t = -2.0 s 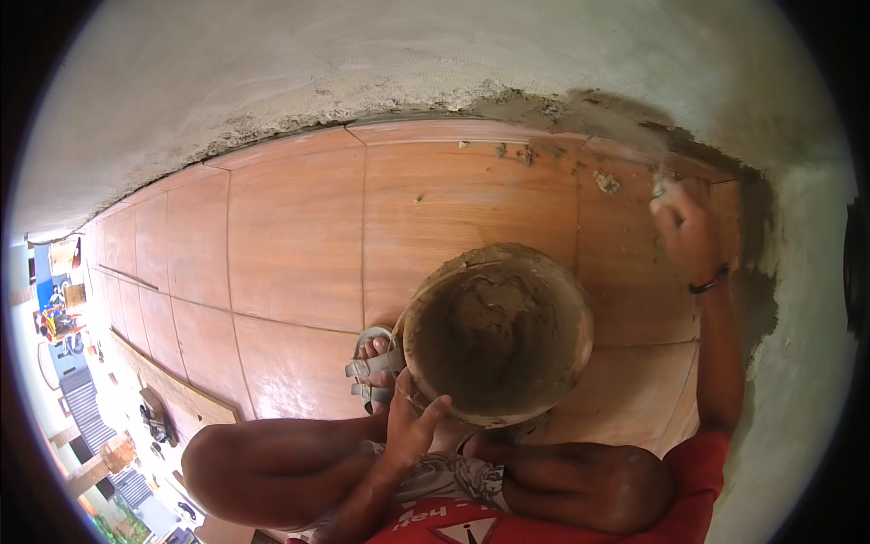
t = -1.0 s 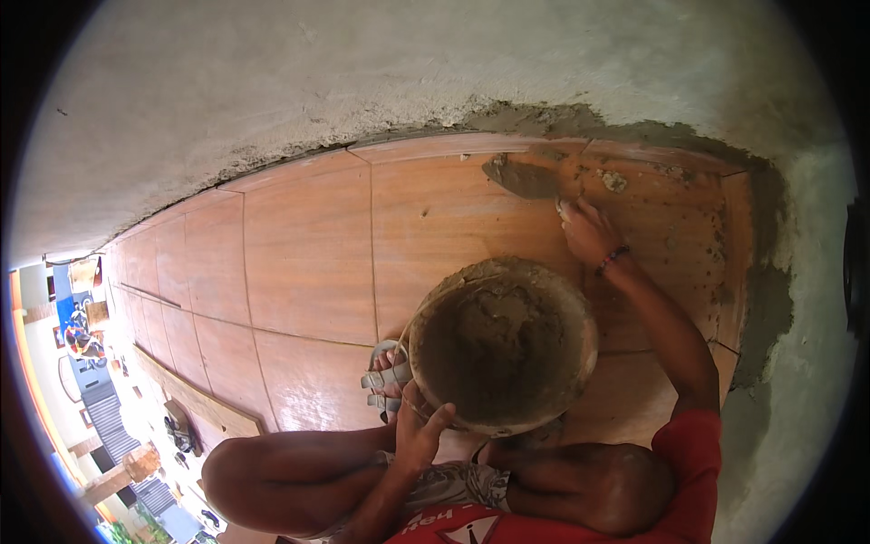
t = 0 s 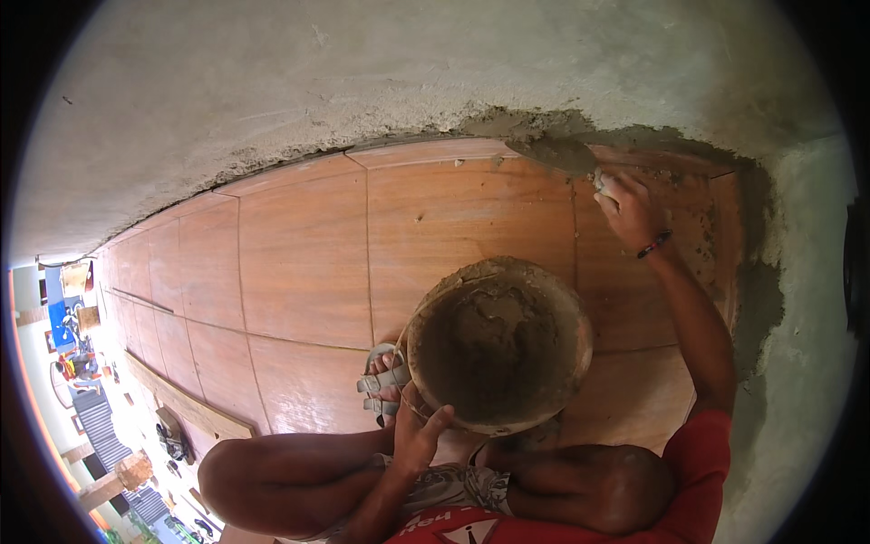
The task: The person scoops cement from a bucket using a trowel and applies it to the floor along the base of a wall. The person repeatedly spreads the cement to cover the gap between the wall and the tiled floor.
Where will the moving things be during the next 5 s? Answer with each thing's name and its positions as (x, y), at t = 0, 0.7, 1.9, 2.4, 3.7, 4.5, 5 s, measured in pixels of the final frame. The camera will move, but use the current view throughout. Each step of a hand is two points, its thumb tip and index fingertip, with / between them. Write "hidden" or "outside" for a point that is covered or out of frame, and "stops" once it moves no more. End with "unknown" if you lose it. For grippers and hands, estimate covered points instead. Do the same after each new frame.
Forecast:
cement bucket: (498, 345) (503, 345) (454, 367) (471, 357) (407, 350) stops
trowel: (568, 159) (619, 125) (528, 349) (519, 386) (483, 215) (562, 108) (481, 142)
left hand: (452, 407)/(435, 375) (455, 409)/(437, 377) (394, 370)/(387, 337) (415, 343)/(413, 313) (185, 456)/(160, 420) (190, 481)/(169, 434) (195, 502)/(170, 452)
right hand: (602, 197)/(602, 177) (670, 170)/(671, 151) (535, 346)/(534, 332) (543, 367)/(532, 356) (519, 253)/(523, 234) (586, 170)/(587, 152) (519, 169)/(526, 155)

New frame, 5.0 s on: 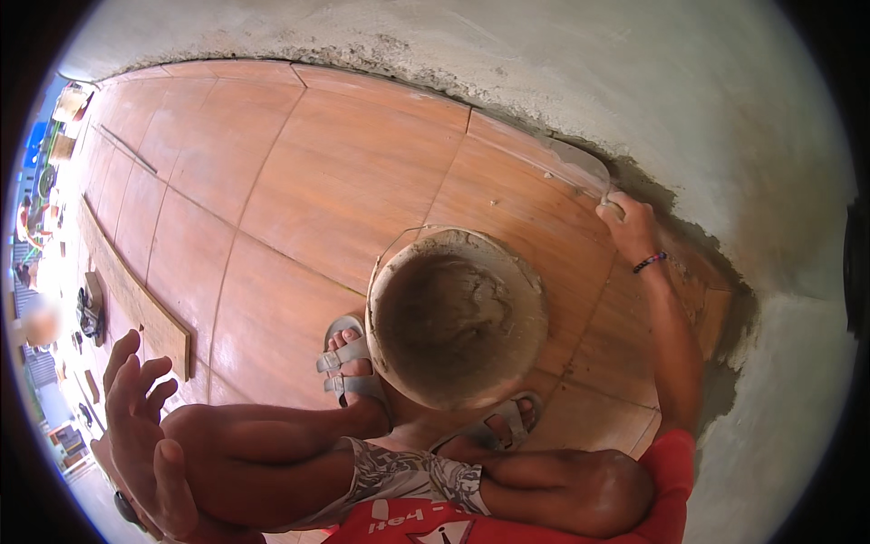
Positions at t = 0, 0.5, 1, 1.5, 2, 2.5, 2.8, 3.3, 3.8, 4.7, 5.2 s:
cement bucket: (457, 318) (457, 318) (457, 318) (457, 318) (457, 318) (457, 318) (457, 318) (457, 318) (457, 318) (457, 312) (430, 288)
trowel: (582, 171) (639, 185) (620, 188) (595, 204) (655, 186) (565, 229) (551, 205) (559, 186) (612, 164) (540, 327) (503, 306)
left hand: (158, 446)/(124, 345) (151, 451)/(121, 358) (168, 444)/(133, 342) (176, 457)/(142, 354) (159, 458)/(139, 369) (163, 467)/(137, 365) (173, 457)/(144, 368) (173, 469)/(143, 368) (179, 477)/(150, 364) (398, 314)/(408, 268) (394, 278)/(418, 230)
right hand: (602, 209)/(609, 201) (635, 235)/(642, 228) (642, 228)/(645, 222) (617, 237)/(624, 233) (673, 229)/(674, 224) (586, 267)/(590, 253) (566, 245)/(571, 237) (570, 234)/(577, 219) (636, 207)/(639, 200) (605, 354)/(594, 327) (540, 302)/(534, 282)

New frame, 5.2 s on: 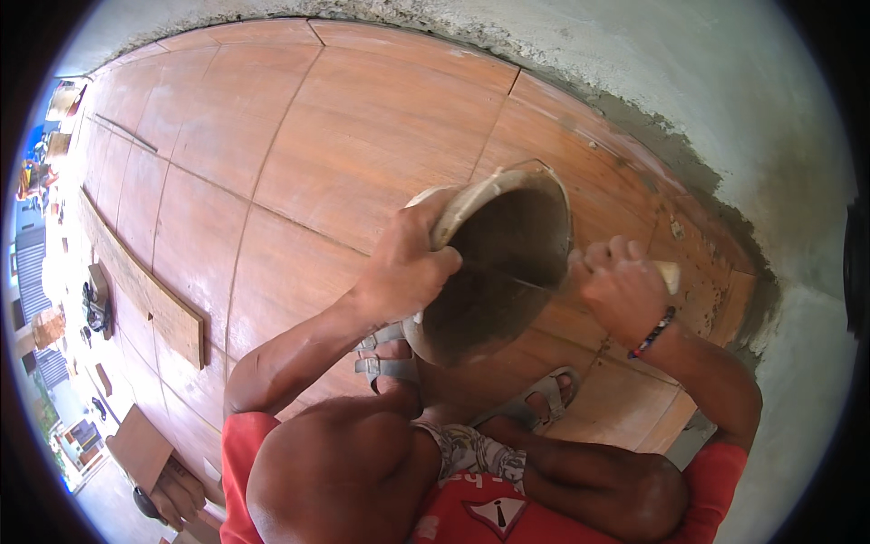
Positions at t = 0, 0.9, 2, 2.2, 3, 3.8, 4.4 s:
cement bucket: (489, 265) (454, 240) (427, 254) (428, 255) (427, 253) (428, 254) (456, 247)
trowel: (557, 283) (521, 307) (600, 125) (628, 127) (634, 137) (637, 115) (554, 287)
left hand: (453, 256)/(476, 200) (399, 208)/(404, 185) (348, 254)/(355, 232) (350, 253)/(358, 234) (351, 249)/(359, 227) (351, 249)/(357, 227) (407, 230)/(401, 201)
right hand: (596, 279)/(590, 258) (562, 325)/(562, 306) (616, 171)/(611, 163) (650, 177)/(646, 168) (650, 181)/(651, 181) (661, 163)/(666, 156) (643, 286)/(628, 255)

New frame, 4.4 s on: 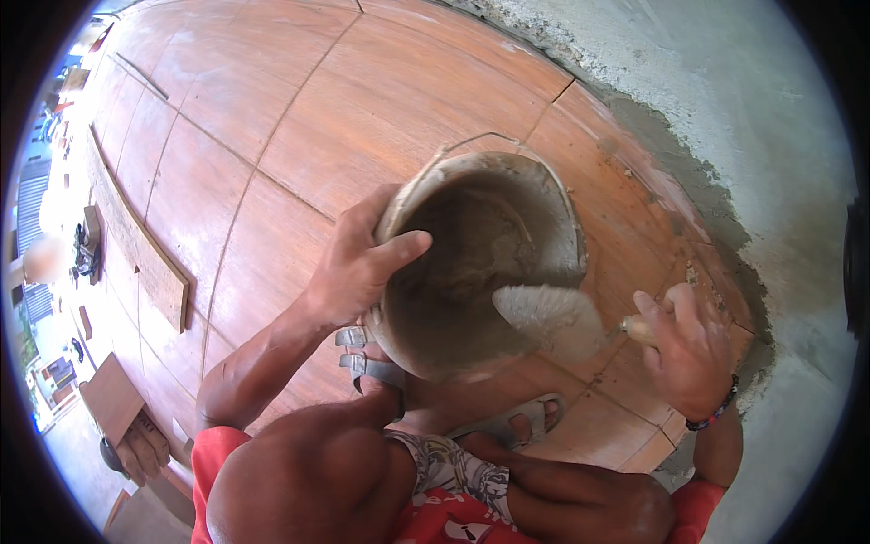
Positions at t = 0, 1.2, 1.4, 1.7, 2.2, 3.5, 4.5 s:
cement bucket: (478, 265) (506, 271) (500, 264) (442, 270) stops
trowel: (568, 321) (520, 332) (519, 338) (574, 262) (580, 175) (590, 149) (640, 136)
left hand: (427, 236)/(424, 199) (493, 228)/(490, 196) (467, 224)/(463, 195) (364, 258)/(371, 225) (357, 277)/(362, 243) (361, 276)/(365, 242) (364, 281)/(368, 247)
right hand: (659, 339)/(651, 304) (594, 344)/(583, 317) (571, 356)/(564, 327) (605, 298)/(614, 271) (595, 236)/(602, 218) (607, 207)/(616, 187) (645, 199)/(659, 176)

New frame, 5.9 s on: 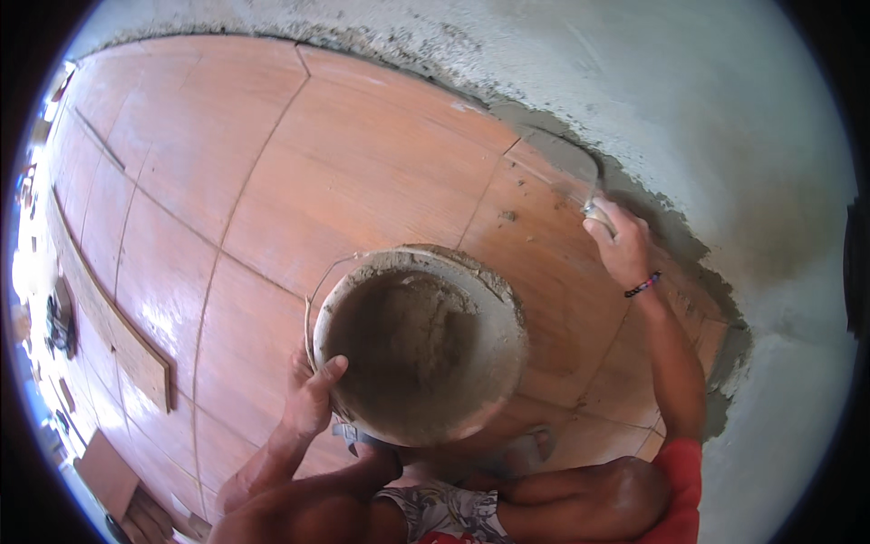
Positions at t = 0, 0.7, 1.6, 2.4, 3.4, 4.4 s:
cement bucket: (420, 345) (409, 346) (414, 347) (416, 347) (415, 347) (398, 343)
trowel: (568, 166) (556, 208) (547, 163) (546, 268) (515, 190) (588, 166)
left hand: (345, 360)/(343, 325) (339, 360)/(332, 319) (339, 358)/(335, 323) (342, 361)/(333, 323) (342, 359)/(338, 325) (328, 368)/(325, 313)
right hand: (591, 225)/(596, 202) (580, 262)/(585, 242) (565, 223)/(571, 212) (573, 323)/(575, 299) (544, 259)/(547, 228) (614, 230)/(613, 214)

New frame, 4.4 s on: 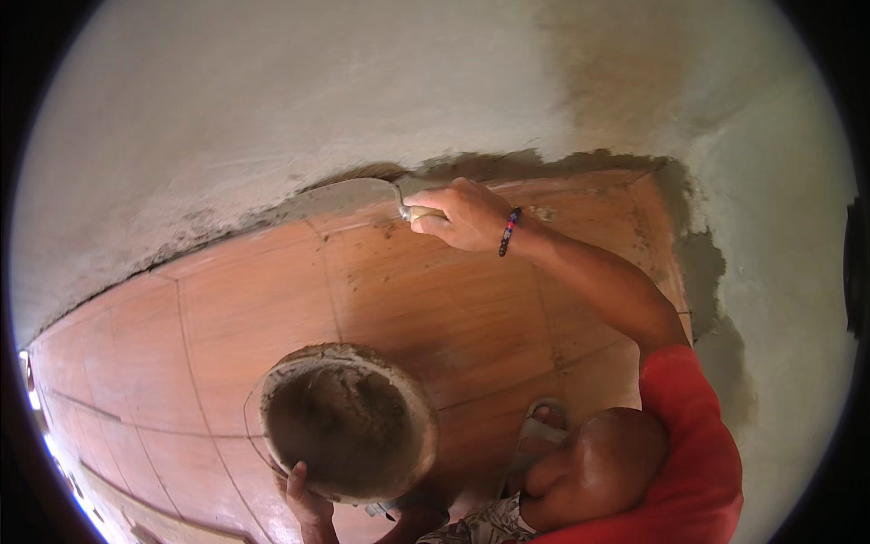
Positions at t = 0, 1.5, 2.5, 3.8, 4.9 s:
cement bucket: (348, 423) (248, 421) (250, 429) (265, 429) (252, 436)
trowel: (362, 197) (301, 369) (312, 363) (356, 185) (292, 142)
left hand: (305, 469)/(287, 433) (228, 387)/(226, 363) (217, 453)/(212, 432) (229, 466)/(225, 444) (224, 461)/(218, 438)
right hand: (423, 223)/(419, 208) (305, 367)/(293, 352) (341, 363)/(325, 346) (401, 205)/(398, 198) (350, 185)/(352, 176)

